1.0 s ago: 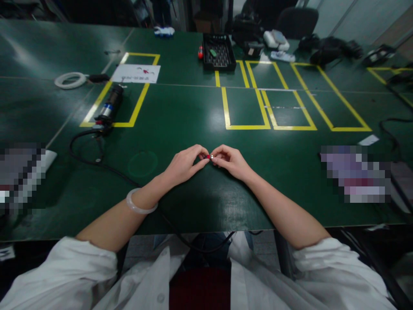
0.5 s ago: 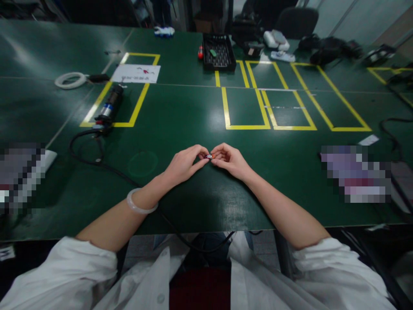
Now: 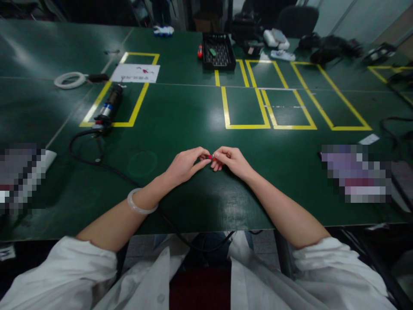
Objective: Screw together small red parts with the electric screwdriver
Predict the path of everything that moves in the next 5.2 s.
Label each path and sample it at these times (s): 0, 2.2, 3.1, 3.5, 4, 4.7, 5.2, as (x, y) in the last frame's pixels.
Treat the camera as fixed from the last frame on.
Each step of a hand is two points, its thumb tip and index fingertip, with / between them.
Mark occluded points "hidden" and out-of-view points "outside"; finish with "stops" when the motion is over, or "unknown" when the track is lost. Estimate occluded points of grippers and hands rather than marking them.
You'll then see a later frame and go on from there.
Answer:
black and blue electric screwdriver: (109, 106) hidden (209, 135) (207, 135) (210, 134) (156, 117) (116, 104)
small red part: (211, 158) (209, 157) (211, 156) (209, 156) (210, 157) (153, 136) (110, 122)

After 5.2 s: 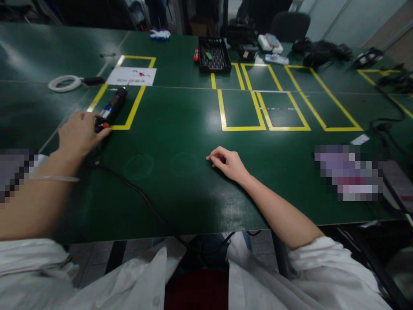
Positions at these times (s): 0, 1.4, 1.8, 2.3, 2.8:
small red part: (105, 126) (207, 158) stops
left hand: (112, 126)/(101, 118) (205, 161)/(210, 148) (207, 162)/(208, 158) stops

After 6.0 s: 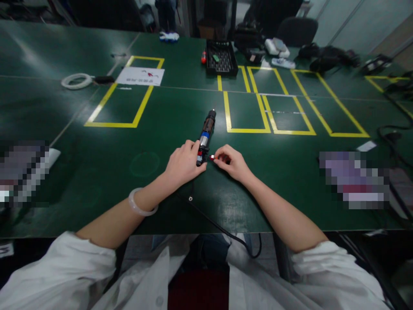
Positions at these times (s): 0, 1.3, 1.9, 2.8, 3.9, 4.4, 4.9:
black and blue electric screwdriver: (206, 136) (191, 129) (128, 107) stops
small red part: (212, 158) (184, 149) (125, 124) (186, 134) (212, 160) stops
left hand: (204, 162)/(199, 145) (188, 151)/(181, 133) (130, 125)/(118, 117) (183, 137)/(186, 134) (210, 163)/(217, 148) (212, 164)/(213, 158) (212, 163)/(212, 161)

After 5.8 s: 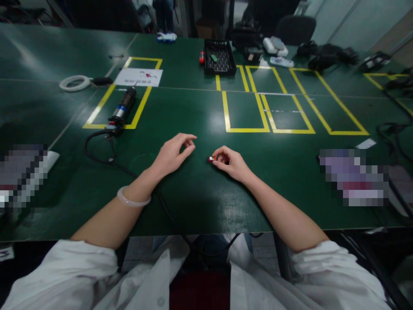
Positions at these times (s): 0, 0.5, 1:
black and blue electric screwdriver: (123, 108) (136, 112) (144, 115)

